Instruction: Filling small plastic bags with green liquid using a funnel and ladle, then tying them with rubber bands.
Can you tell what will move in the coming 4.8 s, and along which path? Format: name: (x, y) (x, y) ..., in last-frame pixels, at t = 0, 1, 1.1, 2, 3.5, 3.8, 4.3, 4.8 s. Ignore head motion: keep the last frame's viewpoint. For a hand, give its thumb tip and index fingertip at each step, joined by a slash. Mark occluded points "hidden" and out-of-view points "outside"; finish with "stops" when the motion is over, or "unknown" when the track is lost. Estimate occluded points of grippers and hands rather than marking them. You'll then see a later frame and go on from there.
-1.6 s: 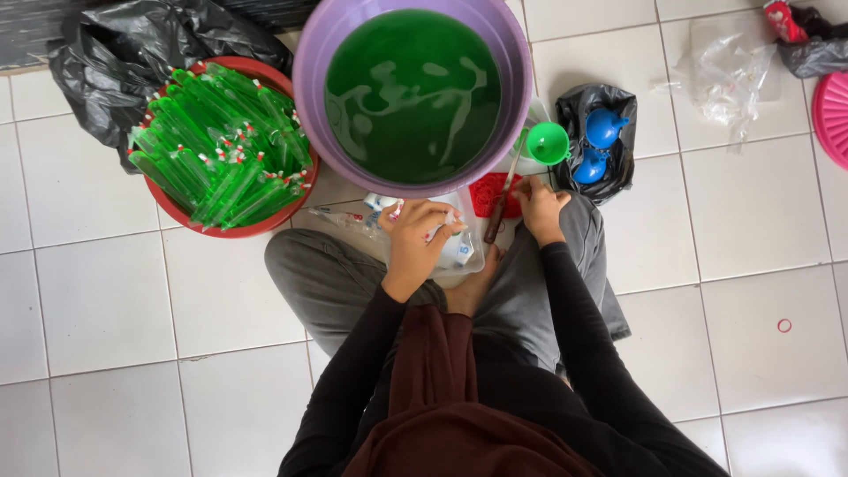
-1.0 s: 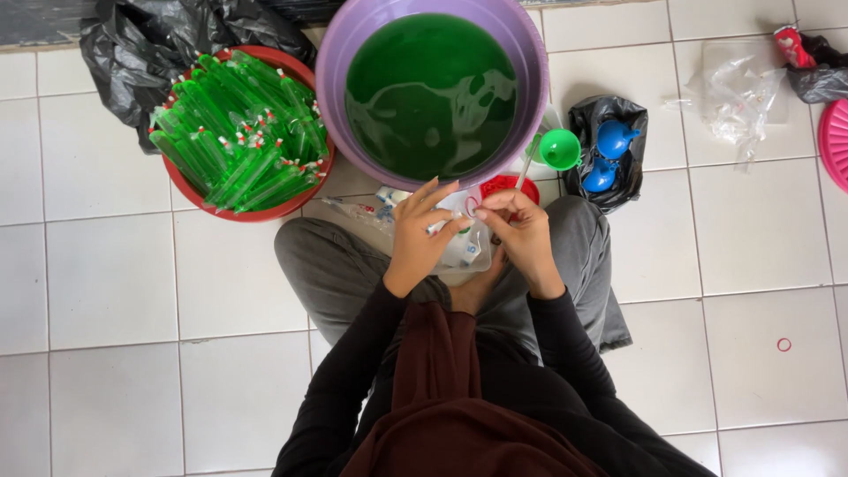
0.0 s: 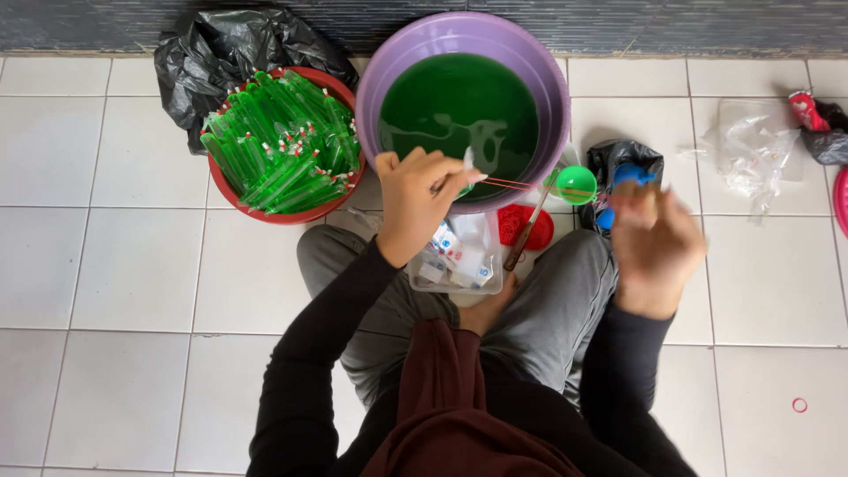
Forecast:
narrow plastic tube bag: (468, 178) (576, 206) (501, 280) (499, 216) (442, 213) (453, 208) (455, 206) (463, 236)
red rubber band: (533, 187) hidden hidden hidden (463, 205) stops
left hand: (480, 171)/(468, 186) (580, 192)/(557, 189) (562, 209)/(544, 206) (493, 221)/(485, 217) (438, 182)/(444, 182) (443, 186)/(437, 191) (465, 200)/(463, 203) (468, 211)/(468, 201)
right hand: (669, 195)/(654, 214) (461, 282)/(443, 277) (447, 274)/(431, 272) (464, 246)/(458, 231) (495, 211)/(478, 203) (467, 213)/(462, 195) (462, 214)/(468, 219) (466, 208)/(463, 206)

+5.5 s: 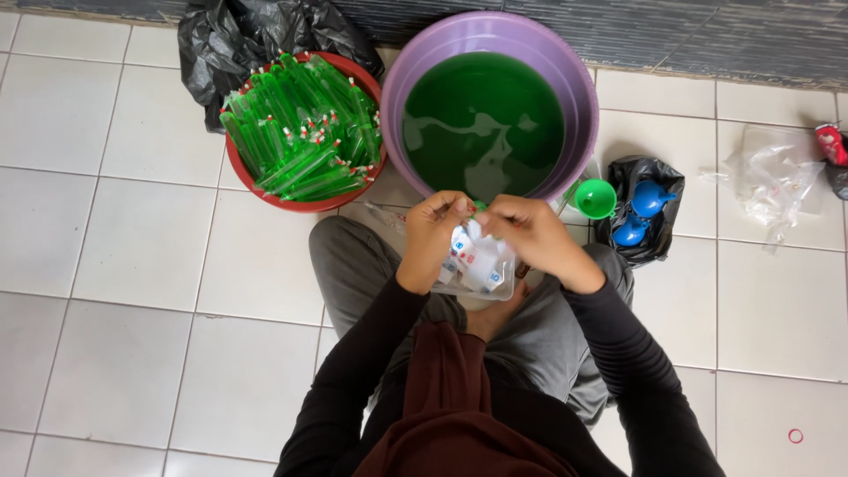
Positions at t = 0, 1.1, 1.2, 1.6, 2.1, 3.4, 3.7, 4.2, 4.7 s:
narrow plastic tube bag: (478, 208) (471, 196) (473, 202) (450, 209) (348, 133) hidden hidden hidden hidden
narrow plastic tube bag: hidden hidden hidden hidden hidden hidden hidden (493, 246) (462, 292)
left hand: (467, 199)/(471, 203) (460, 199)/(454, 189) (459, 203)/(452, 189) (459, 219)/(440, 193) (363, 165)/(352, 155) (472, 261)/(475, 250) (468, 257)/(475, 248) (466, 256)/(470, 238) (471, 227)/(480, 232)
right hand: (478, 220)/(481, 232) (474, 201)/(476, 198) (477, 198)/(483, 197) (453, 195)/(458, 197) (374, 139)/(365, 120) (509, 270)/(509, 261) (486, 273)/(491, 252) (500, 247)/(498, 255) (471, 299)/(476, 297)

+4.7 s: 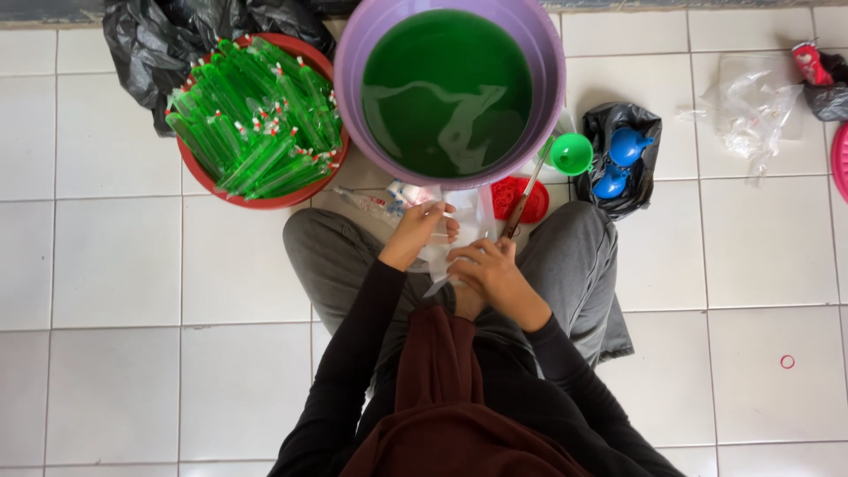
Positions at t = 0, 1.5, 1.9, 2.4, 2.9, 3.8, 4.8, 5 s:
green plastic funnel: (571, 154) (494, 171) (489, 175) (515, 176) (492, 179) (433, 205) (440, 193) (442, 180)
metal ladle with wooden handle: (529, 189) (529, 189) (529, 189) (529, 189) (529, 183) (533, 108) (510, 128) (513, 121)
narrow plastic tube bag: (441, 272) (456, 215) (458, 221) (496, 252) hidden hidden hidden hidden
left hand: (444, 204)/(454, 207) (477, 210)/(471, 190) (479, 206)/(478, 178) (500, 199)/(497, 148) (480, 202)/(467, 158) (429, 227)/(408, 189) (437, 216)/(420, 174) (442, 203)/(420, 162)
right hand: (451, 278)/(455, 275) (514, 194)/(515, 194) (510, 195)/(511, 195) (536, 207)/(528, 178) (516, 207)/(534, 205) (517, 149)/(532, 138) (525, 139)/(516, 146) (535, 137)/(522, 144)

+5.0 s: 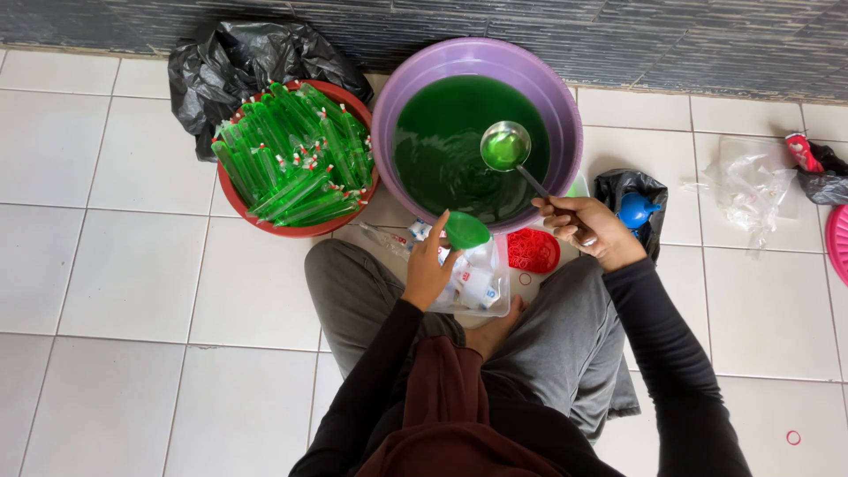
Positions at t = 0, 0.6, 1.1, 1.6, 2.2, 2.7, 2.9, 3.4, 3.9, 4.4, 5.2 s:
green plastic funnel: (465, 231) (480, 180) (476, 181) (472, 165) (463, 177) (468, 186) (469, 185) (456, 175) (457, 174) (456, 177) (471, 174)
metal ladle with wooden handle: (533, 182) (541, 202) (550, 186) (571, 166) (525, 200) (543, 187) (531, 207) (520, 208) (541, 199) (507, 214) (527, 198)
narrow plastic tube bag: hidden (467, 227) (463, 229) (460, 226) (452, 232) (453, 240) (454, 236) stops
left hand: (462, 252)/(446, 212) (471, 198)/(449, 161) (465, 200)/(445, 164) (469, 185)/(442, 139) (461, 197)/(435, 156) (467, 205)/(445, 163) (472, 201)/(448, 157) (458, 192)/(431, 149) (460, 192)/(433, 148) (458, 193)/(432, 151) (468, 189)/(446, 148)
right hand: (554, 198)/(540, 203) (568, 239)/(546, 234) (567, 248)/(556, 220) (565, 229)/(574, 205) (537, 216)/(527, 217) (577, 222)/(550, 215) (562, 250)/(539, 232) (542, 277)/(537, 237) (539, 238)/(548, 227) (528, 236)/(519, 240) (564, 245)/(540, 223)

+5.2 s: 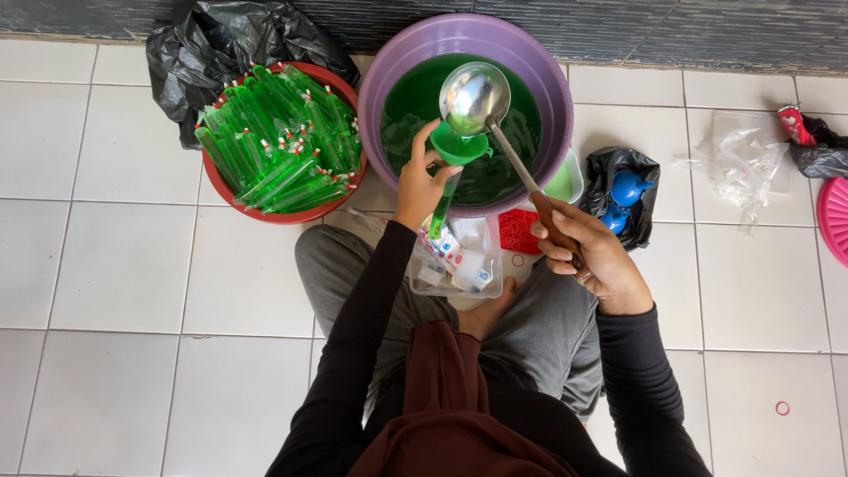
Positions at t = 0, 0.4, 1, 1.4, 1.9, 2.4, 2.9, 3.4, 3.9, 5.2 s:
green plastic funnel: (460, 144) (452, 144) (481, 152) (535, 172) (538, 187) (501, 211) (514, 209) (570, 189) stops
metal ladle with wooden handle: (517, 166) (533, 159) (512, 192) (592, 203) (554, 209) (539, 207) stops
narrow plastic tube bag: (443, 208) (442, 207) (458, 209) (510, 211) (494, 218) (478, 225) (463, 231) (467, 232) (459, 216) (450, 208)
left hand: (460, 165)/(436, 123) (456, 167)/(429, 124) (482, 180)/(458, 129) (528, 196)/(518, 146) (514, 196)/(516, 165) (478, 220)/(481, 194) (483, 228)/(468, 191) (491, 227)/(487, 202) (466, 202)/(445, 176) (456, 196)/(443, 171)
right hand: (555, 215)/(532, 196) (558, 202)/(538, 188) (511, 233)/(524, 204) (568, 235)/(581, 230) (557, 224)/(581, 223) (479, 236)/(531, 180) (501, 235)/(535, 191) (551, 191)/(600, 188) (450, 232)/(457, 216) (466, 196)/(464, 187)

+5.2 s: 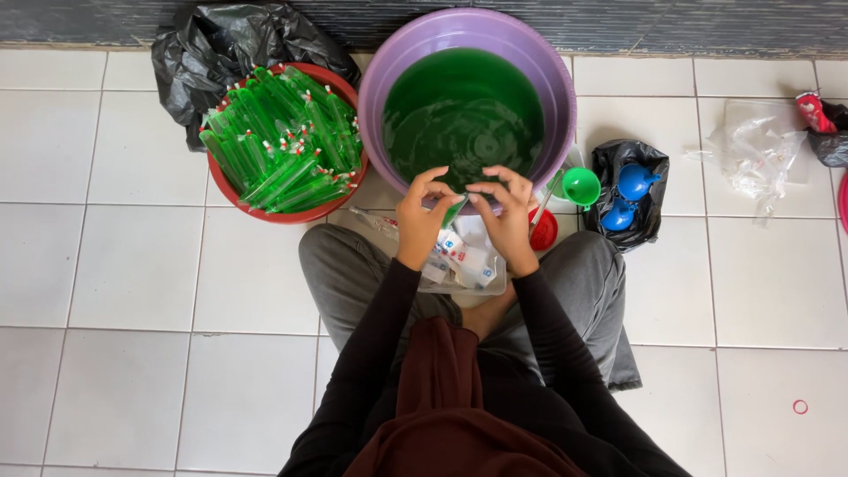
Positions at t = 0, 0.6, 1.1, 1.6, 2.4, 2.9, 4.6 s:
narrow plastic tube bag: (456, 208) (450, 225) (453, 217) (457, 215) (477, 234) (482, 243) (454, 226)
left hand: (461, 196)/(448, 171) (471, 173)/(457, 150) (458, 196)/(452, 171) (470, 208)/(466, 179) (494, 233)/(480, 235) (505, 246)/(492, 247) (471, 204)/(467, 206)
right hand: (473, 195)/(471, 187) (450, 205)/(456, 197) (475, 202)/(474, 188) (465, 197)/(467, 193) (562, 204)/(564, 196) (543, 226)/(545, 229) (623, 204)/(617, 208)

